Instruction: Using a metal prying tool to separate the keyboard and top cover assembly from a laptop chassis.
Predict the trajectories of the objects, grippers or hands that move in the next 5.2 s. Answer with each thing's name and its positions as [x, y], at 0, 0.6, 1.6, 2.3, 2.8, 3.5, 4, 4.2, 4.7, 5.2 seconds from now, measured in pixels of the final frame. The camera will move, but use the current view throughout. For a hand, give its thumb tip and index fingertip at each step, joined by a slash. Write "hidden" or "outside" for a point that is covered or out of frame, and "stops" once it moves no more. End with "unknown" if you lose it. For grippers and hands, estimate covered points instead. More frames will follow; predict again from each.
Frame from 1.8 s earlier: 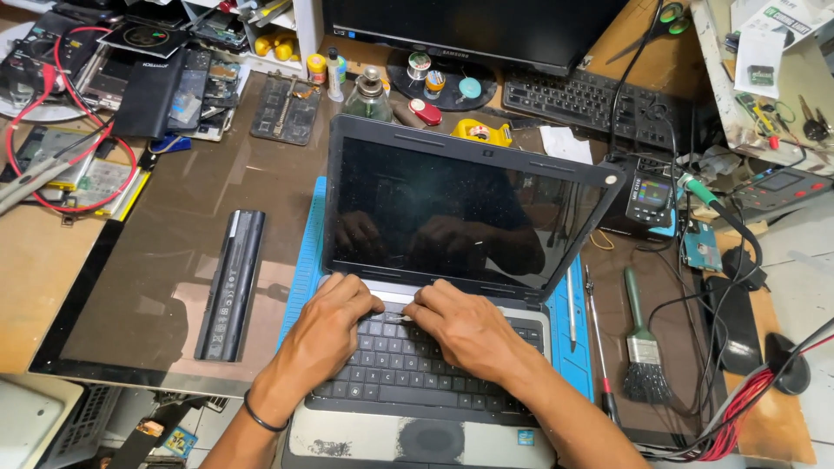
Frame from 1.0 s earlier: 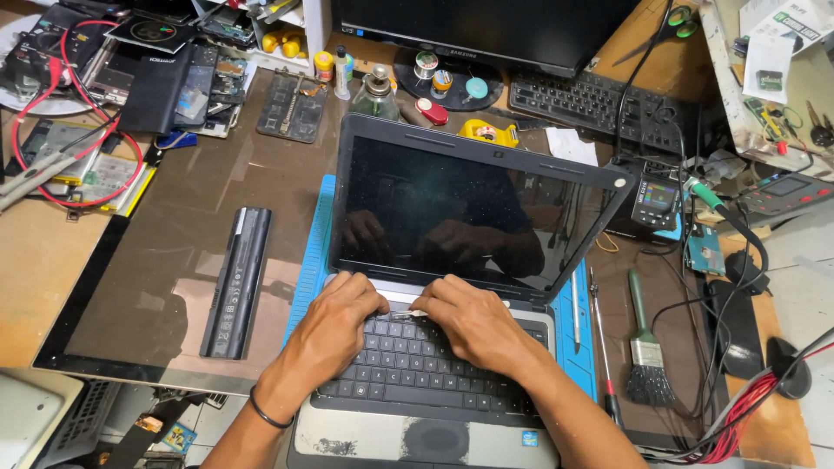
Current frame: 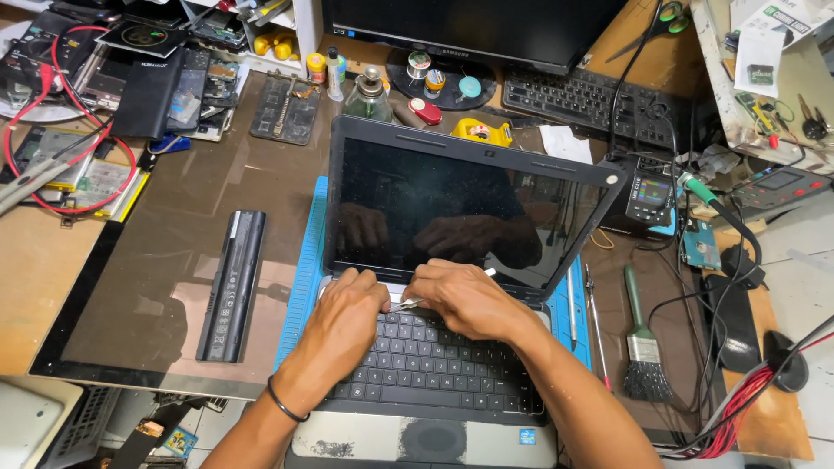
metal tweezers: [440, 293] [449, 296] [450, 297] [449, 292] [457, 290] [549, 374] [530, 343] [524, 330] [498, 321] [498, 339]
right hand: [417, 298]/[422, 309] [430, 302]/[421, 307] [430, 306]/[413, 312] [421, 302]/[422, 315] [426, 303]/[428, 314] [543, 352]/[522, 340] [486, 335]/[481, 325] [480, 326]/[478, 317] [467, 318]/[460, 316] [464, 330]/[460, 323]

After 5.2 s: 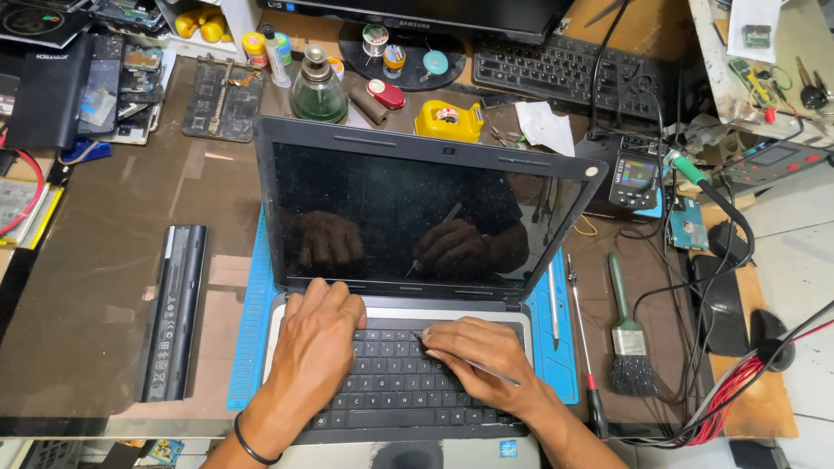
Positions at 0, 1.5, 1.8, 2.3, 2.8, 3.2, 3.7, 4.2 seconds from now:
metal tweezers: [469, 361] [523, 362] [524, 370] [513, 401] [571, 354] [576, 365] [562, 374] [589, 378]
left hand: [333, 324]/[356, 329] [357, 322]/[371, 332] [363, 315]/[371, 331] [362, 315]/[372, 330] [377, 318]/[392, 333] [393, 320]/[409, 332] [391, 321]/[410, 330] [397, 314]/[409, 329]
right hand: [431, 353]/[427, 345] [485, 351]/[480, 349] [480, 352]/[475, 352] [496, 383]/[471, 360] [533, 344]/[528, 337] [539, 350]/[531, 343] [528, 357]/[523, 354] [545, 358]/[539, 353]

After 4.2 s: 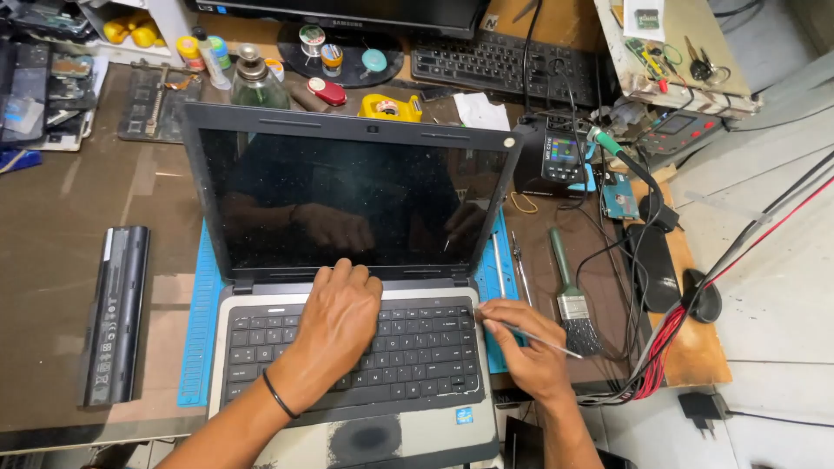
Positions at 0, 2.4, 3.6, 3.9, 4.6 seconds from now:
metal tweezers: [529, 335] [265, 329] [358, 307] [393, 312] [254, 316]
right hand: [488, 322]/[484, 318] [251, 341]/[236, 329] [348, 316]/[332, 303] [383, 324]/[365, 308] [226, 326]/[218, 321]

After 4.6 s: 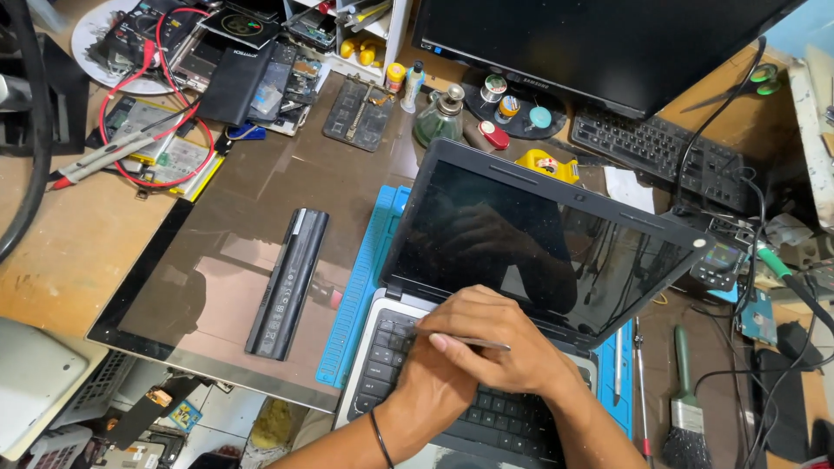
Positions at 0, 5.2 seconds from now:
metal tweezers: [456, 337] [417, 330]

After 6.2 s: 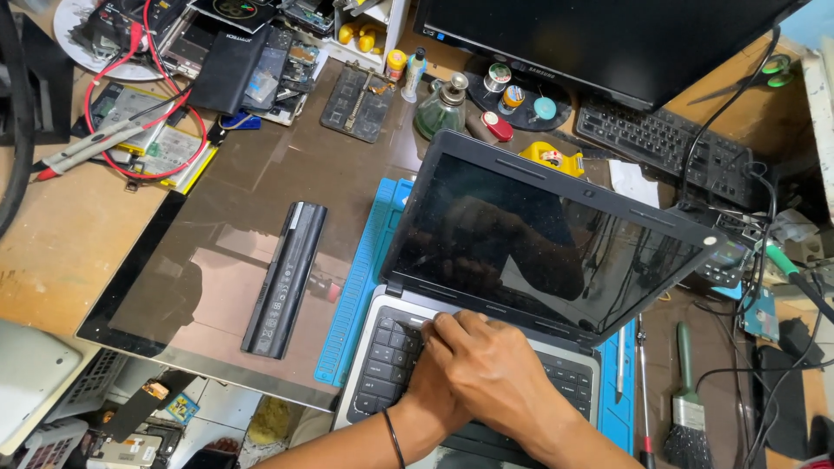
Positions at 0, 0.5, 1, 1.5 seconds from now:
metal tweezers: [420, 331] [410, 337] [401, 337] [459, 318]
left hand: [485, 454]/[494, 434] [448, 340]/[456, 331] [432, 338]/[445, 349] [476, 335]/[473, 331]
right hand: [445, 354]/[438, 340] [438, 365]/[440, 358] [424, 357]/[419, 348] [493, 339]/[479, 331]

